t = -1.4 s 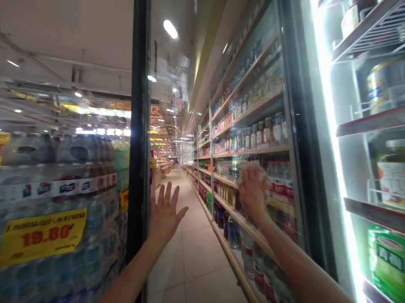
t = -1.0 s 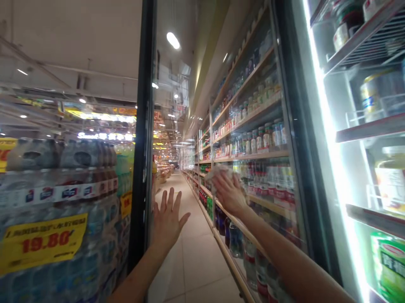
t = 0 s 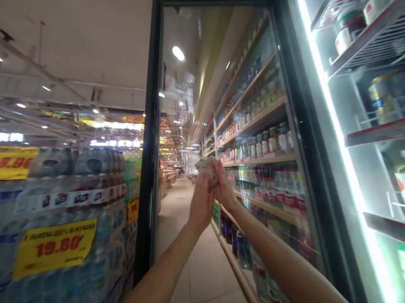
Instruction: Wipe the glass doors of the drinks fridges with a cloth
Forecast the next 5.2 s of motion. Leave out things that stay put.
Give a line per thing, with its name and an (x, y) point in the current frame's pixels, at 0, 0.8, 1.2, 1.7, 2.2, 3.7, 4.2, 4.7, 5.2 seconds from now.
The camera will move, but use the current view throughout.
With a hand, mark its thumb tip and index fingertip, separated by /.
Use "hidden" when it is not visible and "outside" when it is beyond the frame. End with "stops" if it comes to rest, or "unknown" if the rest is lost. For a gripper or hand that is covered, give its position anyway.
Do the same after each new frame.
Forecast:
off-white cleaning cloth: (207, 172) (203, 164) (218, 189) (191, 223) (177, 196) (266, 206) (305, 243) (289, 254) (232, 171)
left hand: (209, 193)/(206, 176) (220, 183)/(224, 170) (215, 197)/(223, 185) (195, 237)/(202, 224) (194, 216)/(197, 200) (270, 217)/(278, 208) (306, 251)/(310, 248) (290, 267)/(298, 260) (242, 191)/(246, 178)

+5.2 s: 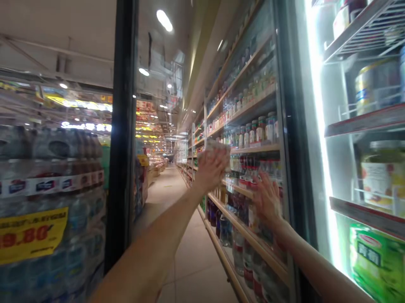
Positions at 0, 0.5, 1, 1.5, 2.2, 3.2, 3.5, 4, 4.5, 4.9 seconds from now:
off-white cleaning cloth: (216, 157) (150, 142) (148, 150) (174, 205) (147, 208) (192, 228) (200, 183) (220, 205) (219, 191) (195, 170)
left hand: (225, 178)/(230, 165) (177, 149)/(171, 135) (170, 157)/(166, 143) (178, 222)/(185, 207) (166, 229)/(167, 213) (194, 236)/(204, 223) (207, 209)/(213, 195) (220, 215)/(229, 205) (220, 205)/(226, 188) (173, 177)/(163, 160)
right hand: (255, 193)/(254, 176) (227, 175)/(226, 161) (226, 176)/(226, 161) (222, 183)/(220, 168) (213, 204)/(209, 188) (216, 221)/(212, 204) (228, 217)/(225, 200) (241, 218)/(240, 201) (227, 211)/(226, 194) (195, 176)/(195, 162)

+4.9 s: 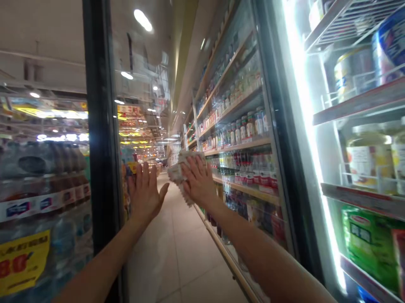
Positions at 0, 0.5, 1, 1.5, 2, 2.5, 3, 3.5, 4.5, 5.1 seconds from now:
off-white cleaning cloth: (188, 173) (205, 165) (221, 176) (200, 225) (219, 235) (226, 252) (231, 248) (180, 291) (132, 214) (131, 215)
left hand: (165, 183)/(153, 165) (166, 183)/(155, 167) (180, 197)/(171, 179) (188, 230)/(182, 211) (187, 247)/(181, 228) (180, 265)/(176, 244) (171, 273)/(168, 252) (145, 290)/(141, 265) (113, 267)/(104, 245) (114, 230)/(101, 209)
right hand: (189, 179)/(187, 164) (211, 170)/(205, 156) (223, 182)/(218, 168) (209, 227)/(201, 216) (223, 245)/(215, 231) (230, 262)/(222, 246) (232, 260)/(224, 245) (189, 287)/(175, 285) (129, 246)/(120, 233) (124, 224)/(116, 213)

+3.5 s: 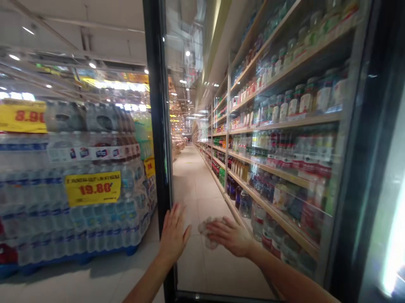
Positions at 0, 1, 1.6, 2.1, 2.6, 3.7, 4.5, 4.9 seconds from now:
off-white cleaning cloth: (213, 231) (178, 168) (178, 168) (248, 136) (265, 148) (334, 139) (293, 101) (251, 102)
left hand: (188, 222)/(186, 205) (168, 201)/(163, 184) (169, 176)/(162, 156) (190, 159)/(184, 139) (202, 158)/(192, 139) (212, 154)/(203, 138) (197, 119)/(191, 104) (196, 117)/(190, 102)
right hand: (220, 231)/(209, 227) (177, 190)/(170, 179) (174, 173)/(168, 164) (238, 144)/(236, 131) (257, 157)/(255, 144) (315, 142)/(325, 129) (279, 112)/(279, 98) (251, 108)/(247, 94)

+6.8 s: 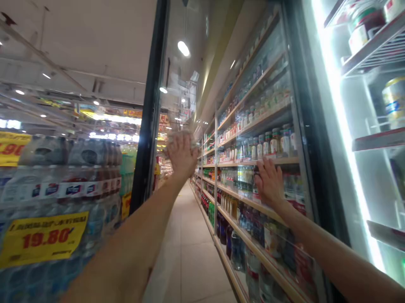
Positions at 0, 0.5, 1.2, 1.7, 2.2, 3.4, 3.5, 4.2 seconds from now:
off-white cleaning cloth: (180, 145) (214, 160) (220, 161) (192, 154) (183, 171) (196, 181) (214, 198) (238, 182)
left hand: (200, 152)/(192, 139) (222, 173)/(224, 158) (231, 180)/(236, 166) (210, 169)/(211, 154) (194, 184)/(196, 168) (209, 202)/(213, 185) (221, 215)/(228, 199) (248, 207)/(254, 191)
right hand: (257, 175)/(258, 160) (258, 176)/(260, 161) (265, 186)/(265, 170) (258, 189)/(259, 173) (258, 189)/(259, 174) (259, 196)/(260, 179) (260, 198)/(260, 181) (285, 213)/(287, 196)

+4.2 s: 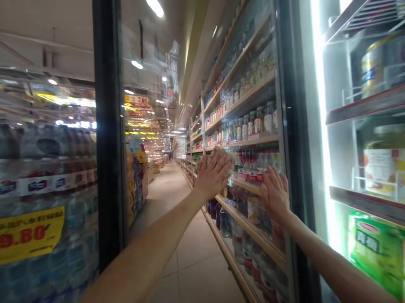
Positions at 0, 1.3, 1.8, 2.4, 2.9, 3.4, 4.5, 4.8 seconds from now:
off-white cleaning cloth: (218, 164) (274, 182) (269, 179) (242, 180) (220, 202) (173, 183) (165, 221) (172, 202)
left hand: (228, 187)/(233, 171) (279, 198)/(285, 186) (274, 198)/(281, 187) (246, 191)/(253, 177) (220, 208)/(229, 194) (183, 203)/(188, 186) (167, 229)/(175, 213) (176, 205)/(181, 187)
right hand: (261, 189)/(263, 173) (307, 211)/(313, 194) (313, 212)/(316, 194) (271, 193)/(275, 177) (257, 189)/(259, 174) (236, 190)/(236, 175) (213, 198)/(207, 183) (214, 199)/(208, 184)

